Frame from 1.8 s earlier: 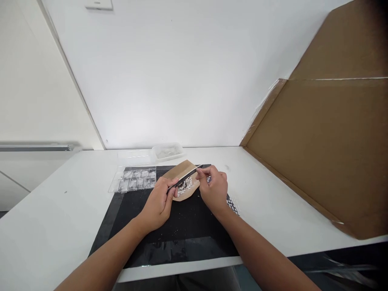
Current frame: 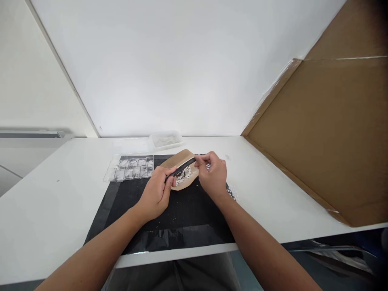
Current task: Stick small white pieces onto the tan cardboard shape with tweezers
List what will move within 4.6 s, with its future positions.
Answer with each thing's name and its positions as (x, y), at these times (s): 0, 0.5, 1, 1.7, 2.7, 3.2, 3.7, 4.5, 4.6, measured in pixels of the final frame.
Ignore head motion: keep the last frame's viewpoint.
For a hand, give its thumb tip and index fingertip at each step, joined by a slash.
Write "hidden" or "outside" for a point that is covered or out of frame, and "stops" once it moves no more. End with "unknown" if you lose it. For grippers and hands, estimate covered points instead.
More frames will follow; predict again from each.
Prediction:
left hand: (172, 179)/(179, 171) (169, 176)/(174, 165) (170, 177)/(176, 169) (169, 177)/(173, 167) (170, 177)/(175, 167) (172, 179)/(178, 172) (173, 180)/(180, 171) (170, 178)/(174, 168) (170, 178)/(173, 168)
right hand: (197, 155)/(198, 162) (192, 158)/(194, 164) (199, 154)/(199, 160) (184, 163)/(186, 170) (193, 158)/(192, 164) (198, 155)/(198, 161) (195, 157)/(195, 164) (192, 158)/(192, 165) (184, 164)/(185, 171)

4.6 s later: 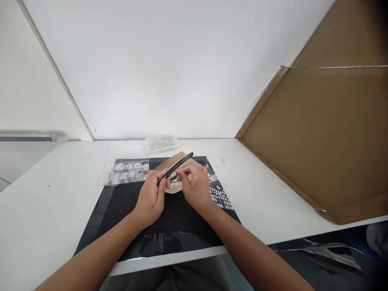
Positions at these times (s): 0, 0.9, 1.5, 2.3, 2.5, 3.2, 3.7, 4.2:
right hand: (180, 167)/(180, 174) (182, 163)/(182, 168) (185, 162)/(186, 169) (183, 163)/(184, 170) (187, 160)/(188, 165) (179, 167)/(179, 175) (183, 164)/(184, 170) (184, 163)/(185, 168)

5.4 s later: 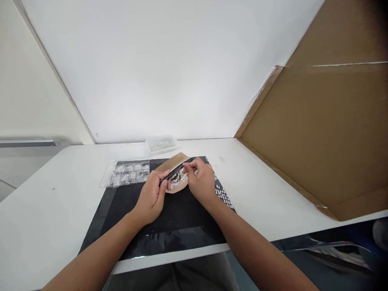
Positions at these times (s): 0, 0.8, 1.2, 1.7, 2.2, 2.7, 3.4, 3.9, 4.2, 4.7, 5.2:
right hand: (184, 164)/(185, 170) (184, 164)/(185, 171) (192, 159)/(193, 165) (195, 156)/(196, 164) (189, 160)/(191, 168) (189, 160)/(191, 168) (182, 164)/(184, 172) (187, 161)/(189, 168) (182, 165)/(184, 173) (182, 163)/(184, 171) (185, 162)/(190, 165)

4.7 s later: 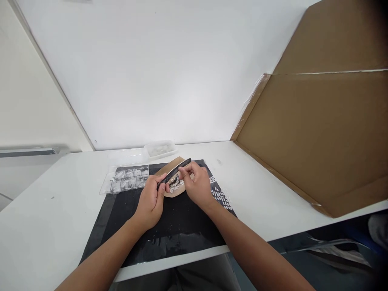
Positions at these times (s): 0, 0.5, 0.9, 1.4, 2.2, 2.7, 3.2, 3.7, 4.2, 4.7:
long thin black strip: (173, 171) (172, 169) (170, 167) (171, 168) (171, 170) (168, 168) (166, 164) (160, 165) (157, 163) (161, 168)
left hand: (164, 185)/(168, 176) (161, 183)/(165, 173) (159, 183)/(163, 173) (159, 183)/(162, 172) (161, 184)/(162, 174) (158, 182)/(159, 171) (155, 177)/(156, 172) (150, 178)/(152, 173) (148, 177)/(149, 171) (151, 179)/(153, 171)
right hand: (181, 167)/(183, 175) (184, 166)/(188, 169) (186, 166)/(191, 170) (214, 176)/(192, 174) (232, 168)/(197, 176) (181, 179)/(176, 181) (179, 176)/(177, 178) (186, 169)/(183, 168) (185, 171)/(184, 169) (185, 170)/(185, 172)

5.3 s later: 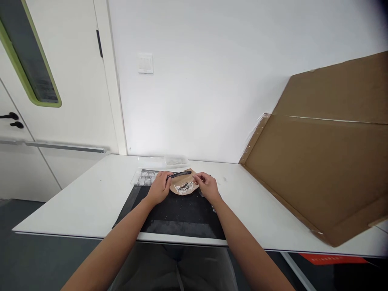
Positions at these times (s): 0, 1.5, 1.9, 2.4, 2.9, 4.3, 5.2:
left hand: (171, 178)/(174, 175) (173, 176)/(174, 185) (174, 176)/(176, 186) (176, 178)/(178, 187) stops

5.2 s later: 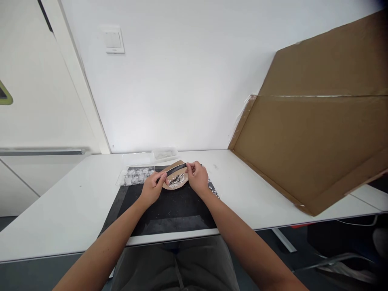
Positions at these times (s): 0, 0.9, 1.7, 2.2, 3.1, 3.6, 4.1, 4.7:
right hand: (187, 164)/(188, 169) (185, 164)/(185, 169) (176, 168)/(176, 173) (173, 170)/(175, 174) (176, 170)/(177, 174) (174, 171)/(176, 175) (176, 170)/(177, 174) (172, 172)/(174, 176)

